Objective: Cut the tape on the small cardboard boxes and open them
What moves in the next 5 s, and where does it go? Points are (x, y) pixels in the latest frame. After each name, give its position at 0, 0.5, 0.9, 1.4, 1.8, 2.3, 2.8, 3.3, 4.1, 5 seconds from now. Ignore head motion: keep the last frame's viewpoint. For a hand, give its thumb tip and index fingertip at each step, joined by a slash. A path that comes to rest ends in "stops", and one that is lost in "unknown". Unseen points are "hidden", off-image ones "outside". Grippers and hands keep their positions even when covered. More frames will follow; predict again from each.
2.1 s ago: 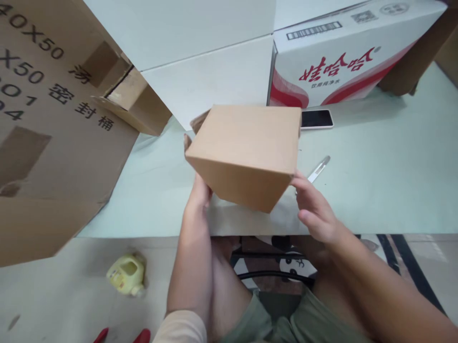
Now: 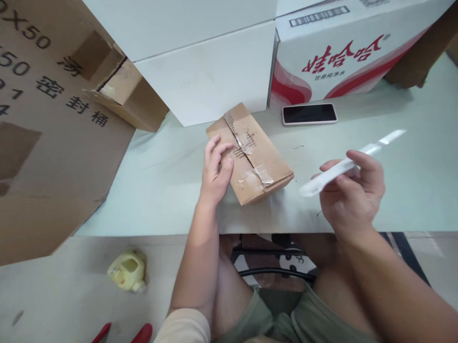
small brown cardboard box: (250, 154) (257, 153) (259, 153) (259, 154) (258, 153) (257, 152) (256, 153) (258, 153) (262, 147) (273, 147)
white utility knife: (348, 165) (341, 230) (311, 210) (309, 217) (318, 210) (330, 206) (355, 204) (404, 209) (345, 193) (351, 217)
left hand: (233, 160)/(233, 148) (241, 156)/(242, 146) (241, 158)/(243, 146) (242, 158)/(244, 146) (242, 157)/(243, 145) (241, 157)/(241, 146) (240, 156)/(241, 146) (240, 157)/(241, 146) (276, 184)/(255, 144) (290, 183)/(265, 146)
right hand: (333, 173)/(342, 159) (303, 211)/(317, 210) (278, 200)/(279, 199) (275, 201)/(277, 201) (284, 195)/(277, 186) (289, 187)/(279, 181) (302, 183)/(289, 180) (336, 182)/(315, 188) (307, 179)/(302, 166) (298, 187)/(294, 185)

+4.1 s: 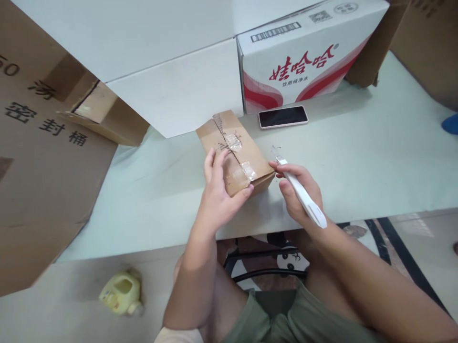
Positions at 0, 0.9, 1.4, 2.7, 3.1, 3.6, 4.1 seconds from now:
small brown cardboard box: (237, 154) (246, 153) (248, 155) (247, 150) (250, 150) (258, 149) (258, 150)
white utility knife: (301, 192) (304, 216) (312, 225) (302, 201) (306, 205) (311, 208) (299, 206)
left hand: (254, 188)/(230, 152) (266, 186)/(240, 153) (266, 193)/(242, 152) (251, 185)/(235, 156) (253, 183)/(235, 160) (257, 187)/(246, 160) (257, 188)/(248, 162)
right hand: (278, 181)/(275, 169) (270, 189)/(267, 187) (275, 193)/(271, 195) (279, 185)/(277, 168) (281, 188)/(280, 171) (287, 194)/(274, 177) (275, 191)/(268, 173)

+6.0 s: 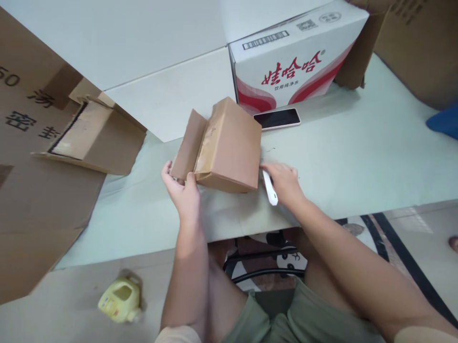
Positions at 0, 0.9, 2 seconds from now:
small brown cardboard box: (223, 148) (235, 146) (239, 149)
left hand: (192, 173)/(173, 159) (200, 169)/(206, 161) (206, 175)/(205, 163)
right hand: (267, 177)/(258, 170) (252, 183)/(256, 157) (260, 171)/(275, 151)

